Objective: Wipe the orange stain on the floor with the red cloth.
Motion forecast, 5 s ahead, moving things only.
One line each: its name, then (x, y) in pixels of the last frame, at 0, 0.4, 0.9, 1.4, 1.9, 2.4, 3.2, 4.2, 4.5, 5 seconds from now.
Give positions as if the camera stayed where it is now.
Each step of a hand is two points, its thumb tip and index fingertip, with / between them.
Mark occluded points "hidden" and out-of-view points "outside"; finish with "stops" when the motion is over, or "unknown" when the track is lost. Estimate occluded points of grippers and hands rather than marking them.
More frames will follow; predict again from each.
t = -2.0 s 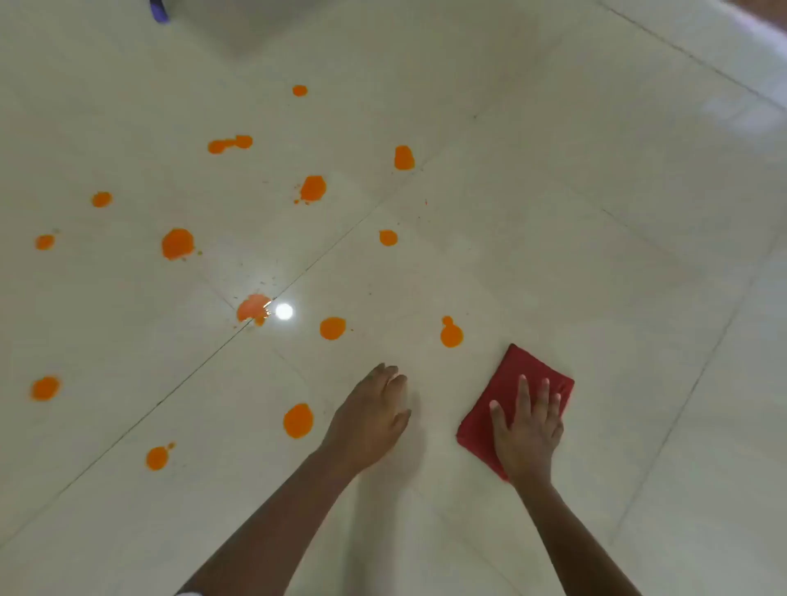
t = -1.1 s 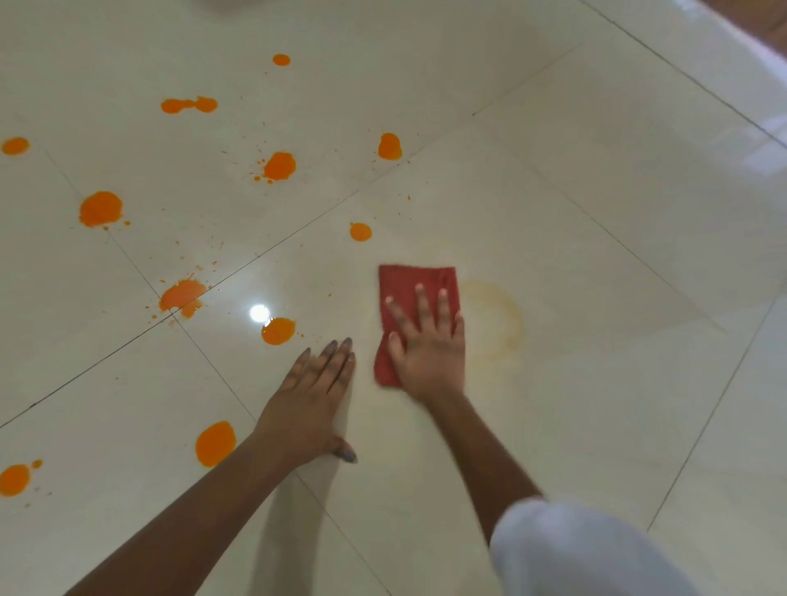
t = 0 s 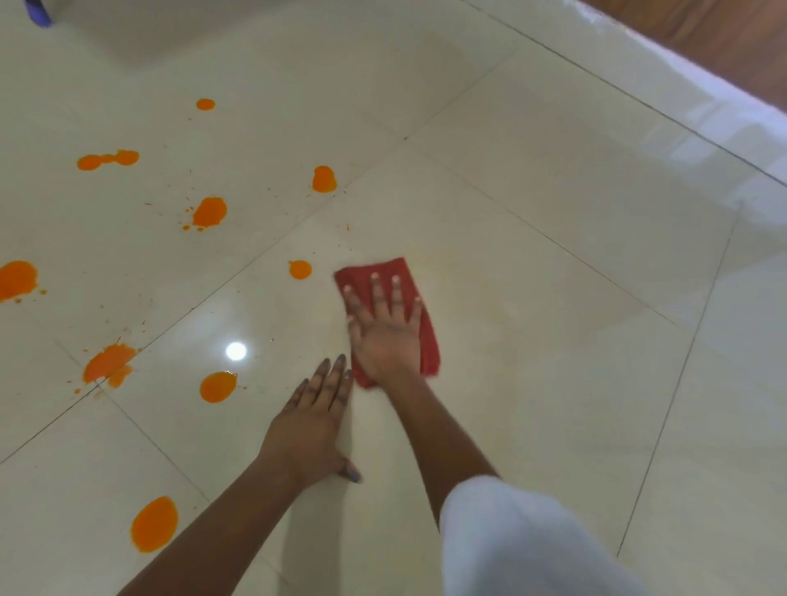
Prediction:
red cloth: (387, 322) (395, 373) (332, 458) (291, 440) (234, 436) (163, 503) (307, 441) (59, 589) outside outside
left hand: (371, 462)/(343, 360) (356, 492)/(313, 390) (252, 551)/(204, 468) outside/(88, 533) outside/(64, 571) outside outside/(109, 555) outside outside outside
right hand: (355, 318)/(353, 285) (364, 373)/(359, 335) (294, 476)/(278, 432) (256, 454)/(234, 414) (189, 452)/(178, 406) (121, 531)/(103, 489) (264, 454)/(261, 409) outside outside outside

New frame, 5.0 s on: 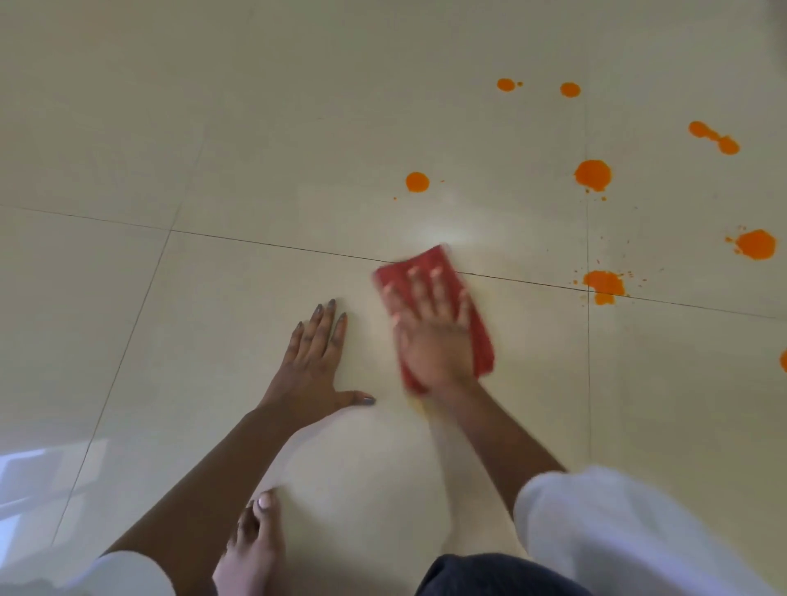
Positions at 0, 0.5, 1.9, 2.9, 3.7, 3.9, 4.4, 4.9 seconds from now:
red cloth: (434, 320) (426, 417) (500, 323) (417, 283) (468, 196) (392, 168) (377, 200) (291, 155)
left hand: (378, 397)/(340, 312) (379, 439)/(344, 341) (374, 362)/(401, 303) (341, 257)/(336, 190) (349, 229)/(339, 150) (351, 230)/(340, 157) (300, 210)/(280, 160) (238, 178)/(201, 127)
right hand: (404, 316)/(397, 282) (391, 428)/(376, 386) (466, 319)/(449, 289) (377, 286)/(368, 258) (444, 173)/(454, 150) (358, 158)/(352, 137) (337, 186)/(341, 166) (257, 159)/(240, 144)

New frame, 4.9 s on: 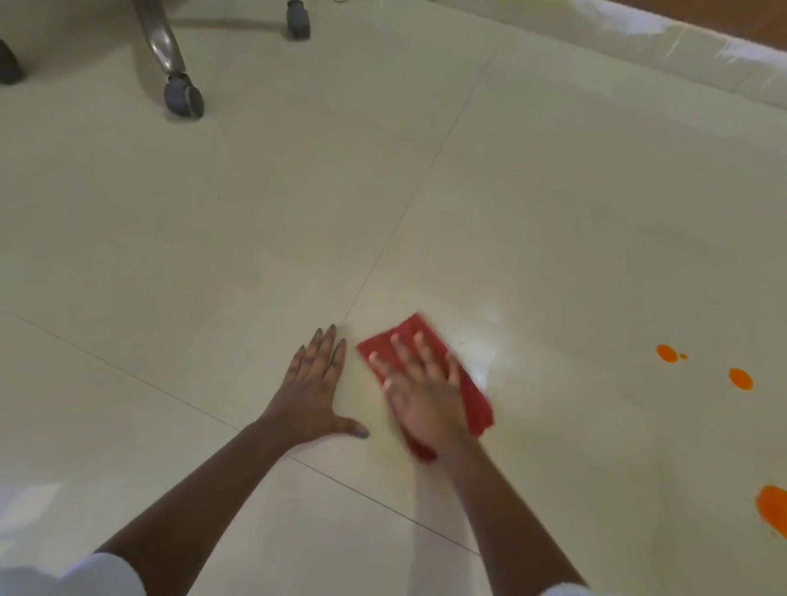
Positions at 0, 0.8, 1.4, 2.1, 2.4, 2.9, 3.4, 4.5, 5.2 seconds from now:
red cloth: (425, 386) (395, 348) (490, 426) (543, 498) outside outside outside outside outside
left hand: (374, 430)/(340, 332) (382, 408)/(340, 317) (398, 435)/(376, 343) (447, 543)/(429, 414) (465, 548)/(446, 422) (569, 594)/(522, 461) outside/(608, 479) outside/(666, 509) (643, 566)/(599, 443)
right hand: (389, 381)/(372, 354) (361, 343)/(351, 316) (452, 404)/(453, 369) (501, 468)/(507, 428) (538, 586)/(536, 529) (608, 564)/(605, 512) (620, 591)/(614, 540) outside outside/(668, 562)

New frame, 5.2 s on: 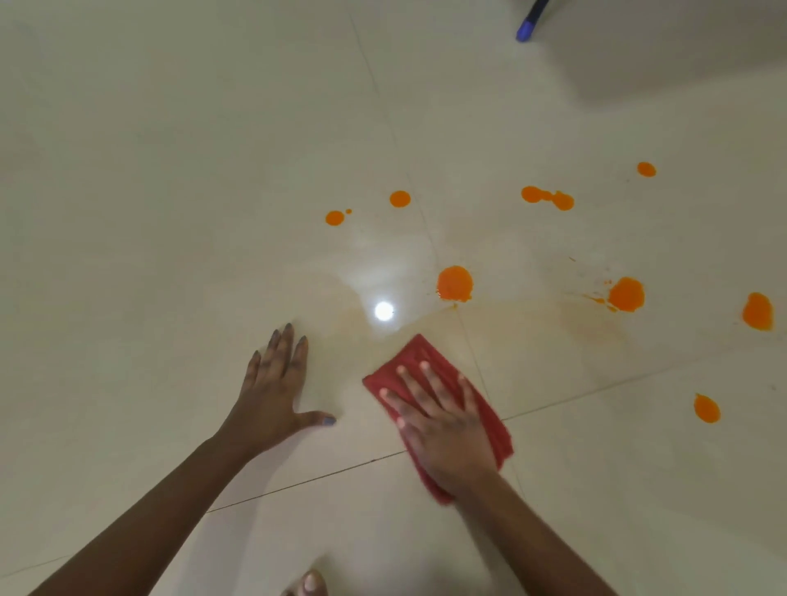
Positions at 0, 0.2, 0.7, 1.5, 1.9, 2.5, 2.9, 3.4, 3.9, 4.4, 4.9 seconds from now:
red cloth: (438, 417) (389, 326) (331, 341) (356, 353) (356, 360) (359, 330) (300, 321) (276, 267) (267, 206) (267, 192) (238, 235)
left hand: (339, 415)/(304, 336) (330, 428)/(299, 347) (307, 418)/(265, 342) (291, 422)/(262, 357) (291, 396)/(272, 340) (261, 330)/(243, 286) (252, 318)/(210, 268) (253, 319)/(206, 253) (241, 300)/(182, 250) (206, 294)/(154, 254) (164, 298)/(95, 265)
right hand: (406, 419)/(389, 386) (354, 323)/(344, 293) (299, 345)/(278, 321) (340, 373)/(347, 370) (404, 321)/(400, 301) (320, 318)/(336, 290) (262, 324)/(252, 296) (241, 274)/(229, 251) (239, 209)/(226, 188) (241, 192)/(235, 167) (210, 238)/(193, 230)

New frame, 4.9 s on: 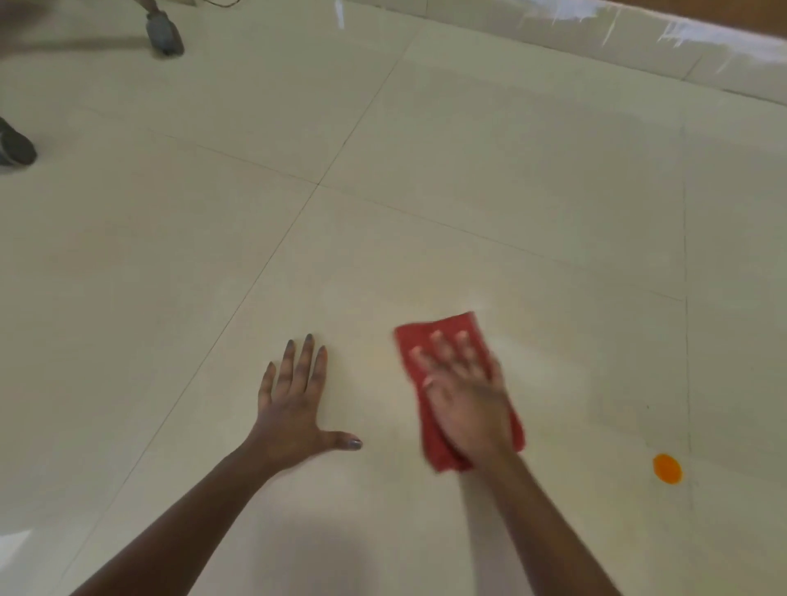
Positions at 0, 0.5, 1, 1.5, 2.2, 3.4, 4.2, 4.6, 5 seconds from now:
red cloth: (459, 391) (414, 282) (386, 365) (486, 547) outside (706, 477) (692, 560) outside (539, 565)
left hand: (364, 444)/(316, 339) (365, 439)/(324, 346) (361, 445)/(318, 341) (442, 535)/(430, 421) outside/(561, 483) (591, 539)/(559, 395) (567, 558)/(542, 404) (521, 594)/(499, 439) (520, 594)/(494, 439)
right hand: (431, 378)/(415, 349) (396, 267)/(389, 243) (356, 350)/(340, 320) (456, 537)/(447, 487) (623, 591)/(636, 538) (676, 443)/(692, 407) (664, 542)/(645, 487) outside/(536, 548) (512, 548)/(504, 492)

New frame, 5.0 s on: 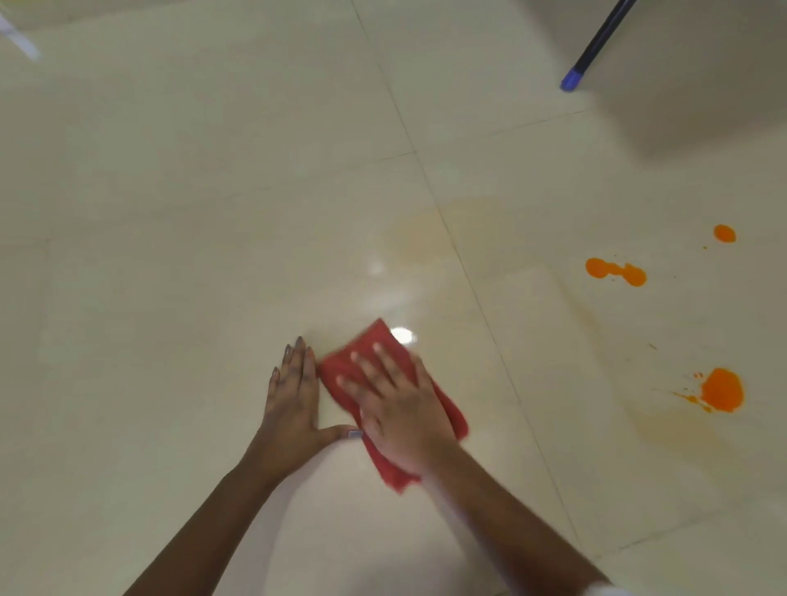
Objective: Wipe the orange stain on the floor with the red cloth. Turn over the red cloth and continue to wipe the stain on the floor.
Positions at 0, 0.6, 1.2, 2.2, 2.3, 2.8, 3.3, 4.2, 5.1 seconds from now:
red cloth: (393, 403) (568, 462) (555, 398) (468, 359) (466, 333) (557, 267) (601, 77) (487, 321) (443, 236)
left hand: (365, 430)/(309, 343) (434, 449)/(400, 358) (446, 412)/(437, 376) (463, 296)/(471, 286) (450, 270)/(457, 269) (514, 195)/(520, 211) (434, 210)/(449, 232) (397, 328)/(393, 329) (436, 316)/(384, 247)
right hand: (362, 406)/(344, 374) (527, 459)/(518, 412) (513, 383)/(533, 364) (480, 324)/(466, 325) (490, 291)/(481, 293) (585, 196)/(561, 209) (629, 64)/(578, 101) (495, 298)/(474, 280) (397, 243)/(384, 223)

